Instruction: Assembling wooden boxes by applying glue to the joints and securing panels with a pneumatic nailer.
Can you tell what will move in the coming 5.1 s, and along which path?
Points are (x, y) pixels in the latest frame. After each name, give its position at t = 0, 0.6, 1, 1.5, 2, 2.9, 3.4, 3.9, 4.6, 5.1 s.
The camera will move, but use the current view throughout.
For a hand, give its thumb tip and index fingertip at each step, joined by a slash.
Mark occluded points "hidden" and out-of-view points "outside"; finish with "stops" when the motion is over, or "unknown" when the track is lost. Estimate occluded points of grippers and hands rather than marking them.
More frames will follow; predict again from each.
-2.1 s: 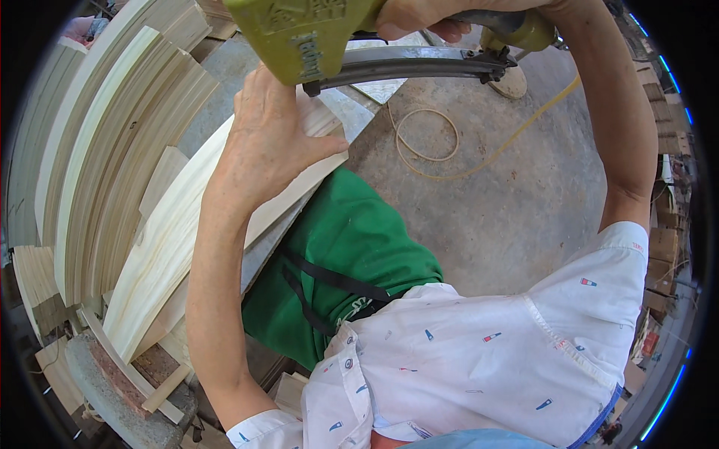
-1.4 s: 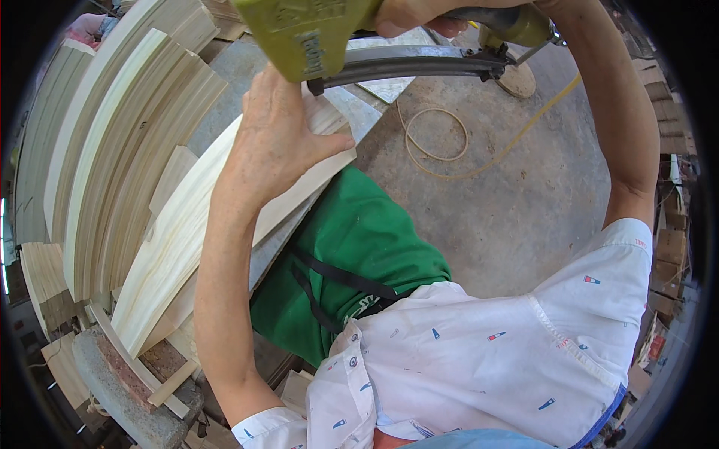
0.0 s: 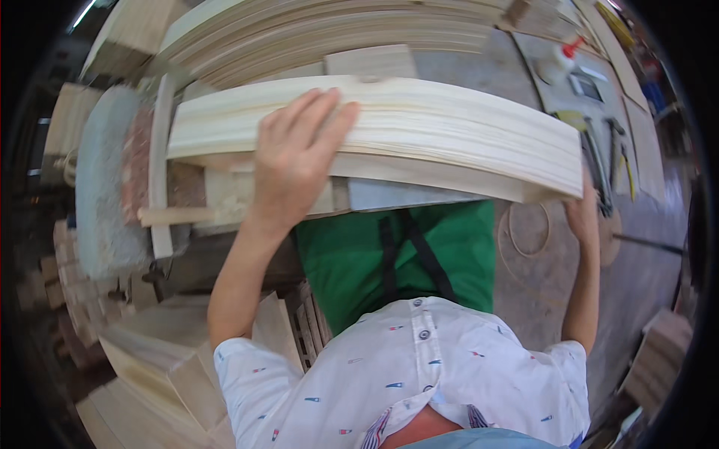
curved wooden box frame: (376, 135) (412, 151) (415, 147) (387, 153) (365, 148) (365, 148) (364, 149) (364, 150) (361, 138) (372, 144)
white glue bottle with red nozzle: (556, 63) (556, 63) (556, 63) (577, 73) (532, 88) (240, 111) (244, 121) (238, 112) (221, 69) (256, 50)
left hand: (331, 138)/(349, 107) (353, 108)/(356, 95) (358, 96)/(358, 86) (372, 100)/(370, 91) (427, 183)/(389, 104) (267, 210)/(217, 221) unknown
right hand: (565, 185)/(566, 158) (553, 161)/(554, 141) (576, 87)/(588, 78) (582, 81)/(579, 80) (541, 107)/(545, 18) (208, 140)/(218, 103) (225, 148)/(225, 100) (218, 132)/(216, 93) (198, 74)/(209, 35) (230, 50)/(250, 16)

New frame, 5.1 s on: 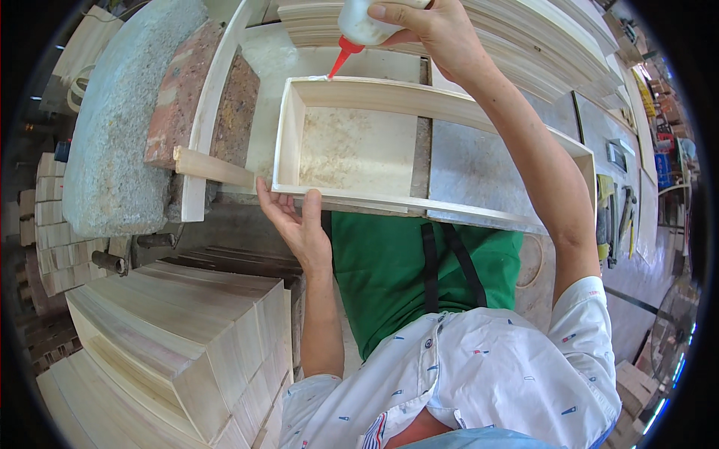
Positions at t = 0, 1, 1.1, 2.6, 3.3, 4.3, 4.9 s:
curved wooden box frame: (433, 152) (448, 157) (449, 159) (470, 167) (471, 165) (428, 149) (431, 143)
white glue bottle with red nozzle: (373, 19) (539, 79) (543, 84) (618, 181) (617, 217) (380, 83) (443, 108)
left hand: (312, 191)/(260, 179) (283, 191)/(257, 174) (283, 190)/(258, 174) (262, 185)/(253, 174) (262, 181)/(254, 172) (315, 190)/(290, 172) (307, 190)/(287, 176)
right hand: (375, 5)/outside (580, 103)/(587, 83) (583, 106)/(590, 87) (641, 202)/(643, 192) (637, 242)/(644, 228) (363, 137)/(375, 72) (443, 167)/(464, 99)

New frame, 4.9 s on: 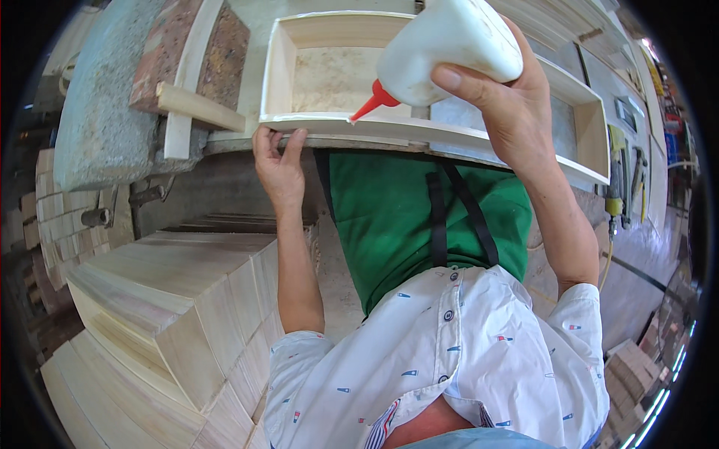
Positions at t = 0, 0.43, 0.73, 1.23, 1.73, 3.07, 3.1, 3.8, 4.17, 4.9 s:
curved wooden box frame: (433, 84) (428, 88) (447, 98) (483, 110) (494, 116) stops
white glue bottle with red nozzle: (444, 54) (561, 119) (601, 165) (638, 213) (670, 166) hidden hidden (582, 61) stops
pinkish plywood panel: hidden hidden hidden hidden hidden hidden hidden hidden outside (501, 100)
left hand: (302, 130)/(282, 119) (286, 132)/(267, 119) (274, 133)/(260, 120) (261, 134)/(248, 123) (218, 113)/(205, 95) outside outside unknown
right hand: (440, 72)/(457, 14) (567, 139)/(587, 99) (605, 184)/(625, 154) (642, 221)/(657, 211) (683, 168)/(677, 153) (586, 114)/(582, 111) (588, 108)/(584, 104) unknown

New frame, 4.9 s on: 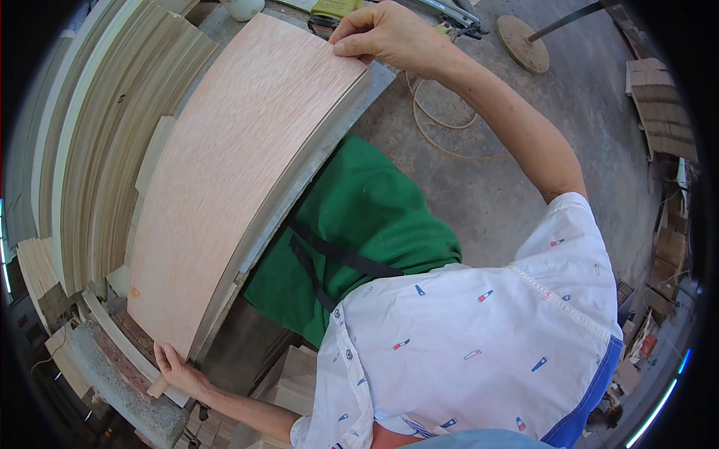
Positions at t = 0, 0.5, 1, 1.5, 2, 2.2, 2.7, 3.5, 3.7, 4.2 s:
green pneumatic nailer: (343, 9) (343, 9) (343, 9) (343, 9) (343, 9) (366, 8) (471, 14) (436, 71) (441, 80) (439, 54)
pinkish plywood panel: (230, 168) (234, 168) (235, 169) (242, 160) (230, 161) (221, 169) (211, 196) (215, 190) (215, 190) (206, 210)
left hand: (163, 346)/(157, 340) (166, 343)/(161, 338) (166, 341)/(160, 337) (210, 245)/(184, 227) (339, 101)/(341, 75) (342, 100)/(344, 73) (351, 96)/(353, 72) (347, 95)/(349, 73) (347, 96)/(349, 74) (337, 98)/(341, 78)
right hand: (341, 46)/(340, 50) (342, 51)/(342, 52) (342, 53)/(342, 51) (340, 54)/(339, 52) (357, 22)/(357, 18) (367, 33)/(369, 0) (483, 1)/(491, 4) (444, 64)/(472, 78) (442, 68)/(469, 83) (455, 40)/(454, 28)

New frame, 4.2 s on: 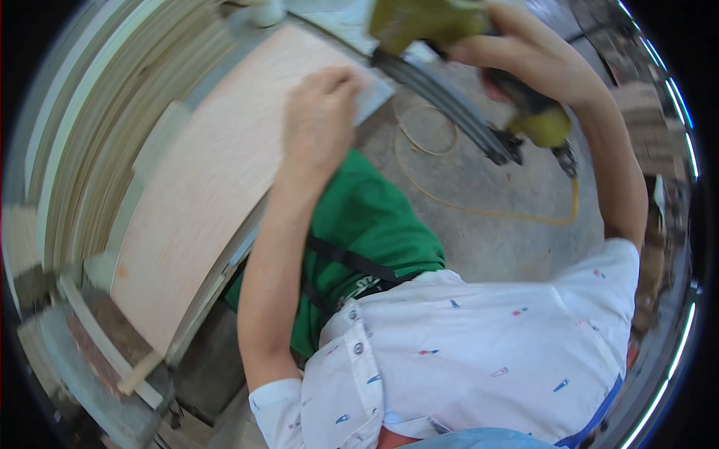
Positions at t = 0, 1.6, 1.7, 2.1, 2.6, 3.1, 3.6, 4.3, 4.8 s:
green pneumatic nailer: (466, 62) (143, 355) (143, 354) (145, 349) (132, 331) (159, 307) (170, 294) (211, 231) (249, 192)
pinkish plywood panel: (213, 185) (201, 232) (202, 231) (200, 233) (158, 263) (167, 246) (165, 251) (190, 213) (190, 211)
left hand: (355, 101)/(362, 85) (167, 328)/(156, 320) (167, 328)/(156, 320) (167, 329)/(156, 321) (168, 328)/(157, 321) (166, 331)/(154, 322) (168, 332)/(155, 324) (166, 336)/(155, 328) (164, 337)/(154, 330)
right hand: (468, 60)/(466, 53) (143, 363)/(139, 335) (144, 362)/(139, 334) (144, 360)/(145, 334) (132, 336)/(131, 305) (172, 307)/(176, 268) (185, 302)/(189, 269) (234, 240)/(242, 204) (273, 208)/(277, 174)

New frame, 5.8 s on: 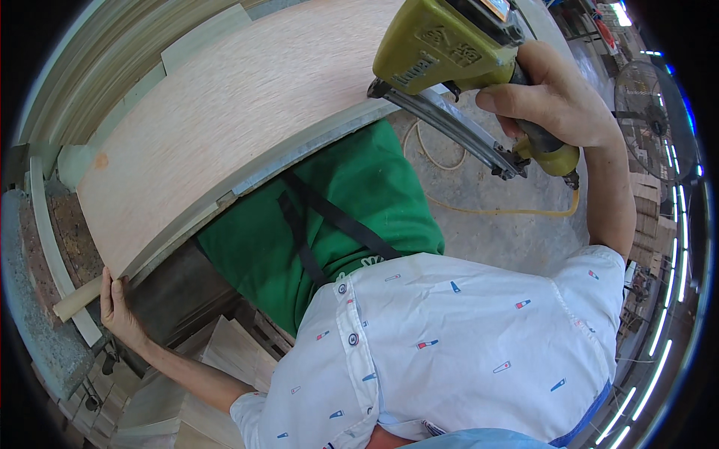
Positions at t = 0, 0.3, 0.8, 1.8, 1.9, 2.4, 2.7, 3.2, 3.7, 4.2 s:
green pneumatic nailer: (472, 79) (469, 79) (536, 53) (458, 19) stops
pinkish plywood panel: (236, 118) (233, 120) (254, 105) (248, 94) stops
left hand: (112, 282)/(103, 270) (110, 284)/(101, 271) (109, 288)/(100, 274) (172, 280)/(142, 265) (90, 368)/(35, 344) unknown
right hand: (487, 103)/(484, 90) (485, 105)/(484, 92) (519, 30)/(523, 31) unknown

